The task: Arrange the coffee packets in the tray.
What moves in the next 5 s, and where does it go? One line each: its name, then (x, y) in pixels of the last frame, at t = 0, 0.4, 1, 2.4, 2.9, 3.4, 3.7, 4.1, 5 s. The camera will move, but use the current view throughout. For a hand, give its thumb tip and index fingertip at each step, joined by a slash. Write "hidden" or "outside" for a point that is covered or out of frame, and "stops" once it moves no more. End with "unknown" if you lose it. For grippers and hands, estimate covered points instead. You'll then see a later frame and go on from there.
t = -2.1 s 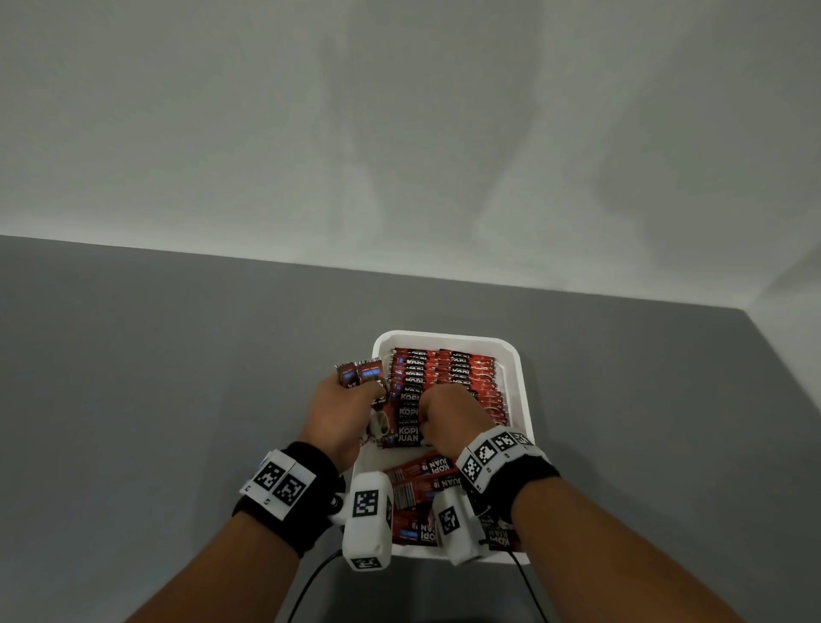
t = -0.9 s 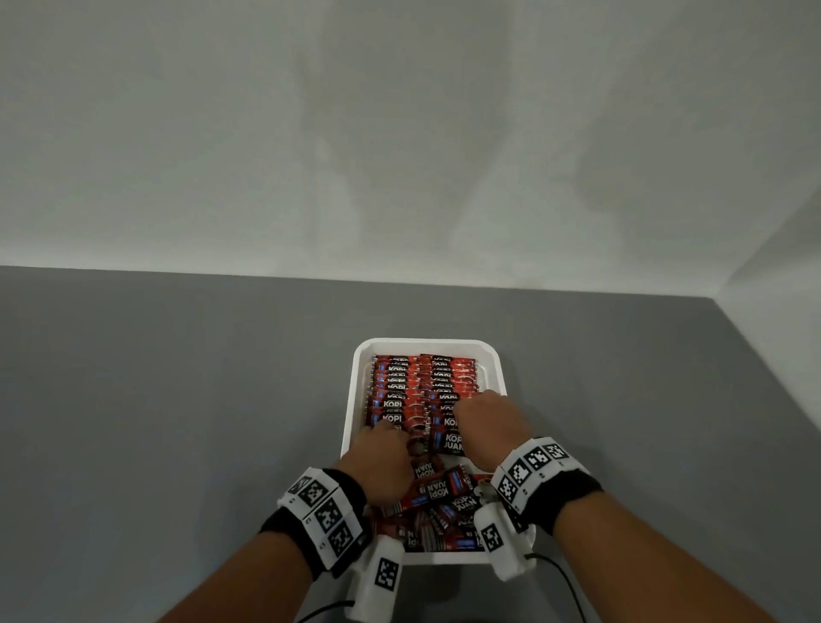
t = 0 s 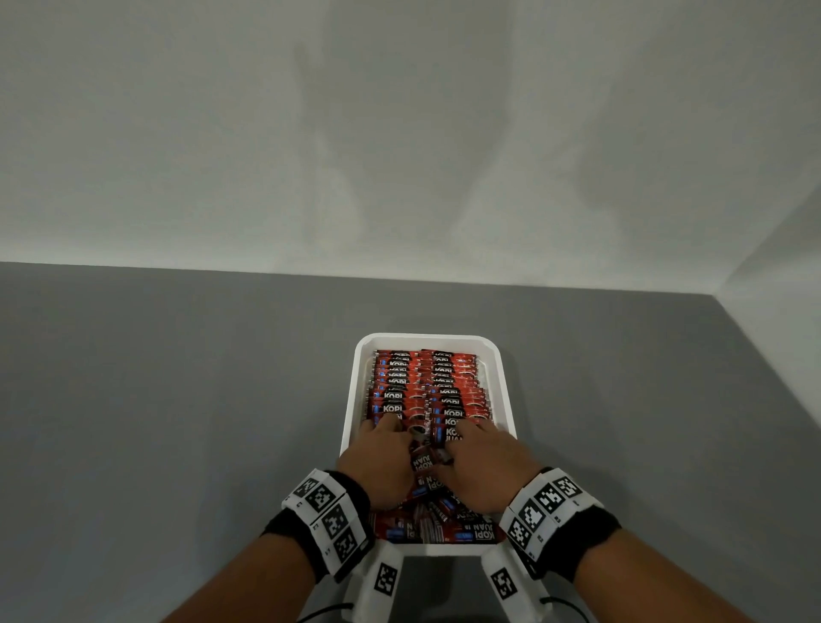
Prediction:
bunch of red Kopi Juan coffee packets: (430, 491) (430, 491) (430, 491) (447, 489) (450, 484) (443, 464) (443, 443) (430, 400) (418, 425)
red Kopi Juan coffee packet: hidden hidden (417, 403) (460, 440) stops
left hand: (417, 467)/(418, 450) (406, 430)/(415, 438) (398, 402)/(393, 393) (420, 511)/(428, 457) (423, 502)/(438, 470) (424, 480)/(444, 452) (416, 463)/(435, 438) (440, 385)/(465, 397) (446, 416)/(450, 410)
right hand: (425, 462)/(436, 439) (428, 463)/(438, 451) (438, 414)/(435, 406) (468, 495)/(451, 469) (471, 494)/(457, 456) (478, 479)/(461, 473) (481, 460)/(469, 456) (439, 415)/(431, 397) (403, 479)/(384, 343)

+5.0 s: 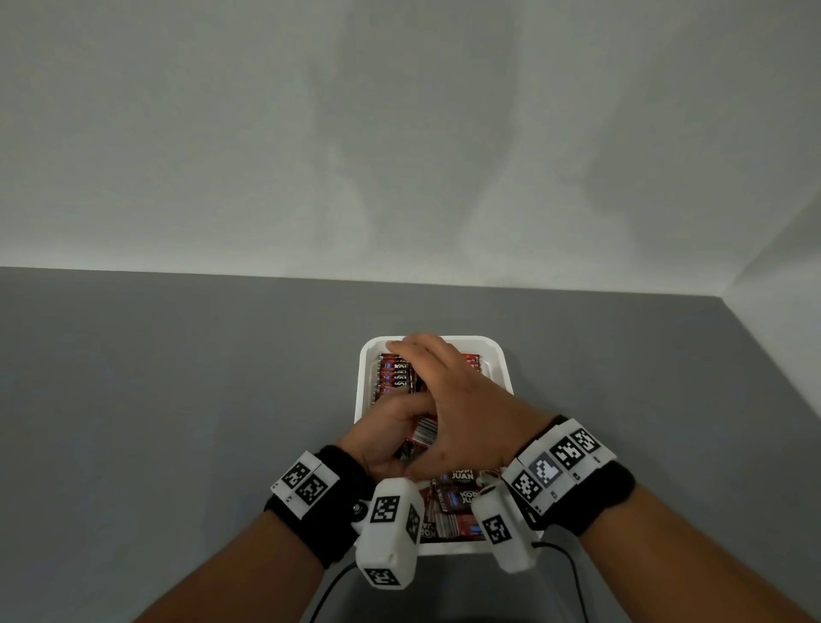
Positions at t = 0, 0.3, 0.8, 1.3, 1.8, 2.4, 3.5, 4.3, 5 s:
bunch of red Kopi Juan coffee packets: (422, 414) (421, 379) (402, 395) (380, 379) (406, 396) (407, 393) (417, 388) (382, 371) (411, 379)
left hand: (451, 412)/(455, 407) (440, 397)/(455, 392) (426, 371)/(440, 383) (422, 383)/(418, 369) (446, 402)/(450, 388) (429, 380)/(440, 388) (438, 398)/(452, 382) (423, 385)/(419, 371) (429, 370)/(453, 373)
right hand: (409, 474)/(390, 341) (397, 430)/(414, 321) (465, 370)/(458, 367) (454, 391)/(459, 375) (459, 363)/(461, 348) (458, 367)/(461, 366) (457, 344)/(457, 352) (467, 372)/(472, 355) (459, 331)/(460, 339)

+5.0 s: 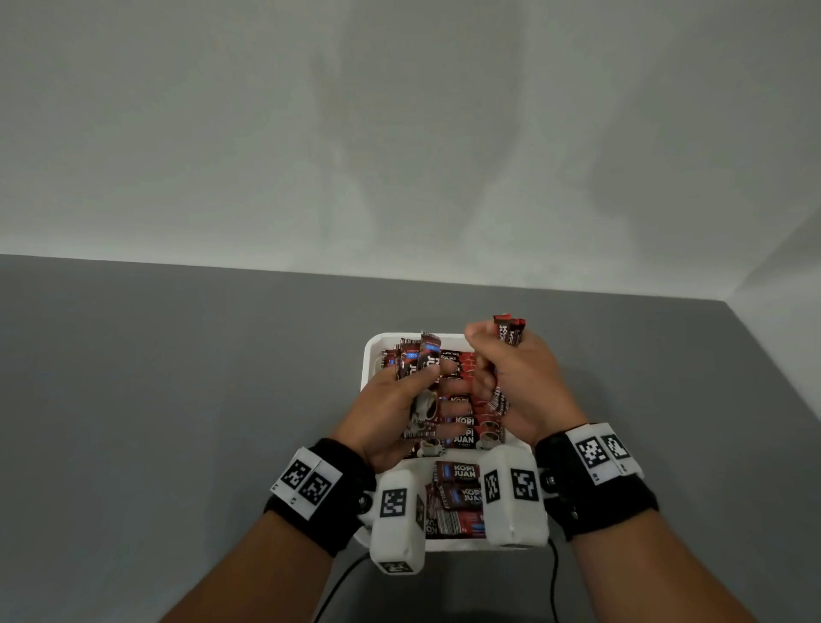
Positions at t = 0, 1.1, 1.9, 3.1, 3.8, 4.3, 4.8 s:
bunch of red Kopi Juan coffee packets: (418, 375) (416, 370) (488, 377) (490, 371) (475, 364) (475, 368) (458, 375)
left hand: (436, 367)/(459, 371) (428, 371)/(440, 364) (431, 384)/(457, 380) (427, 390)/(460, 377) (444, 374)/(445, 378) (479, 412)/(459, 396) (472, 398)/(461, 378)
right hand: (467, 329)/(468, 336) (470, 360)/(462, 352) (463, 355)/(467, 353) (469, 361)/(473, 358) (447, 345)/(449, 348) (453, 350)/(460, 379) (438, 339)/(436, 368)

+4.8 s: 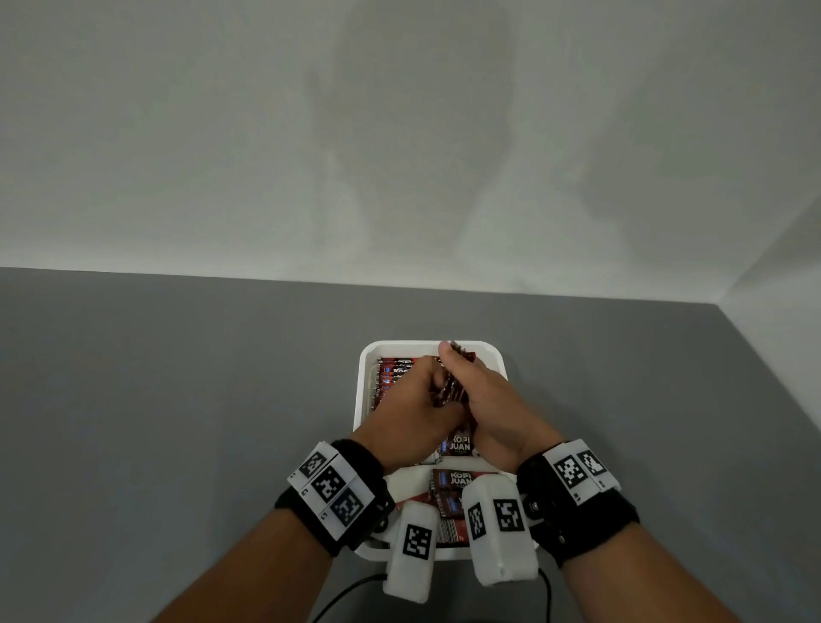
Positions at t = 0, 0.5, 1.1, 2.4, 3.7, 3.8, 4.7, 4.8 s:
bunch of red Kopi Juan coffee packets: (453, 382) (437, 396) (411, 360) (390, 368) (416, 461) (416, 462) (391, 400) (390, 387)
red Kopi Juan coffee packet: hidden hidden (428, 354) (441, 392) (460, 448) stops
left hand: (466, 404)/(456, 384) (452, 364)/(467, 367) (441, 355)/(435, 349) (428, 386)/(412, 379) (411, 487)/(420, 461) (413, 487)/(424, 454) (411, 413)/(422, 397) (422, 393)/(427, 382)
right hand: (432, 346)/(430, 375) (428, 460)/(422, 325) (438, 381)/(441, 353) (446, 396)/(449, 398) (442, 489)/(449, 464) (441, 488)/(449, 463) (425, 426)/(428, 418) (420, 413)/(427, 406)

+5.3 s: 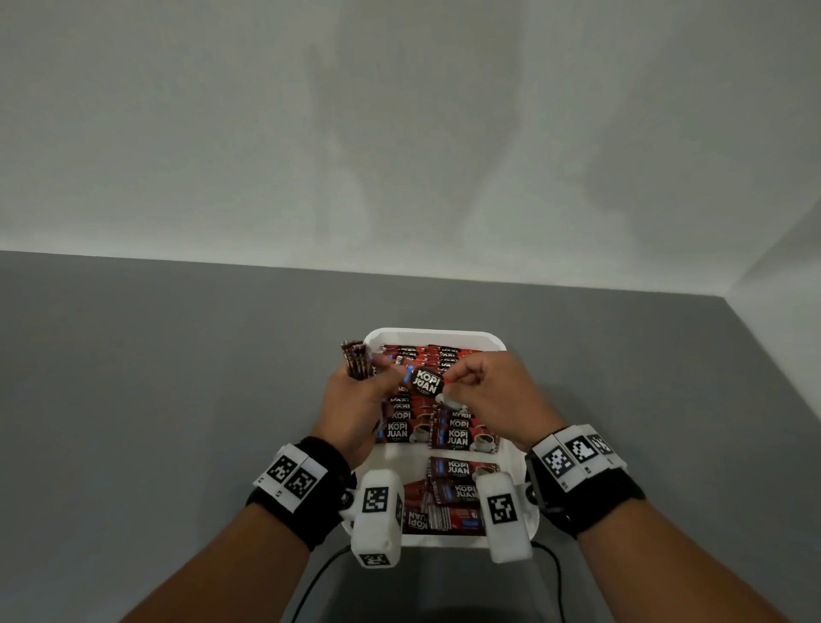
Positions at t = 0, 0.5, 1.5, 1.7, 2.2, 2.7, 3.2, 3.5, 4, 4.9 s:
bunch of red Kopi Juan coffee packets: (361, 367) (338, 374) (380, 366) (392, 392) (417, 439) (419, 446) (406, 406) (396, 377) (364, 376) (354, 379)
red Kopi Juan coffee packet: (430, 383) (405, 437) (406, 442) (406, 442) (406, 442) (406, 442) (406, 442) (406, 442) (406, 442) hidden
red Kopi Juan coffee packet: hidden hidden (438, 386) (457, 430) (459, 444) stops
red Kopi Juan coffee packet: hidden hidden hidden hidden hidden hidden hidden (419, 376) (417, 389) (407, 446)
left hand: (405, 372)/(398, 370) (361, 388)/(363, 374) (416, 385)/(410, 370) (397, 414)/(406, 415) (408, 453)/(414, 459) (414, 466)/(414, 452) (412, 428)/(423, 431) (421, 384)/(427, 371) (397, 381)/(399, 387) (394, 400)/(393, 388)
right hand: (444, 390)/(443, 385) (423, 435)/(413, 434) (450, 389)/(445, 384) (471, 421)/(458, 422) (477, 425)/(467, 425) (447, 473)/(456, 456) (442, 454)/(445, 446) (423, 407)/(429, 393) (434, 403)/(441, 393) (422, 407)/(417, 406)

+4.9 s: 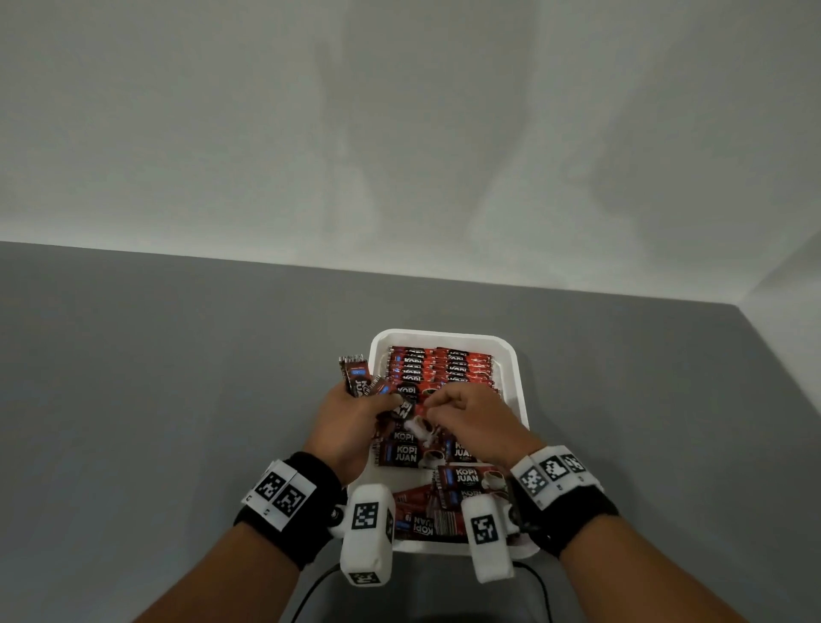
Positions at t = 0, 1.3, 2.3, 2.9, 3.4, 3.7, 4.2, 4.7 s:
bunch of red Kopi Juan coffee packets: (359, 382) (403, 404) hidden hidden hidden hidden hidden hidden
red Kopi Juan coffee packet: (403, 409) (462, 457) hidden (467, 458) hidden hidden hidden hidden
red Kopi Juan coffee packet: hidden hidden (363, 391) (418, 409) (461, 450) (463, 460) stops
left hand: (399, 404)/(398, 391) (407, 413)/(422, 424) (370, 396)/(376, 388) (421, 414)/(417, 404) (404, 432)/(412, 431) (414, 456)/(424, 454) (432, 471)/(451, 461) (421, 483)/(446, 461)
right hand: (428, 411)/(422, 411) (469, 428)/(473, 436) (424, 453)/(418, 451) (439, 412)/(429, 400) (472, 439)/(467, 445) (483, 435)/(476, 444) (464, 505)/(462, 496) (461, 511)/(457, 493)

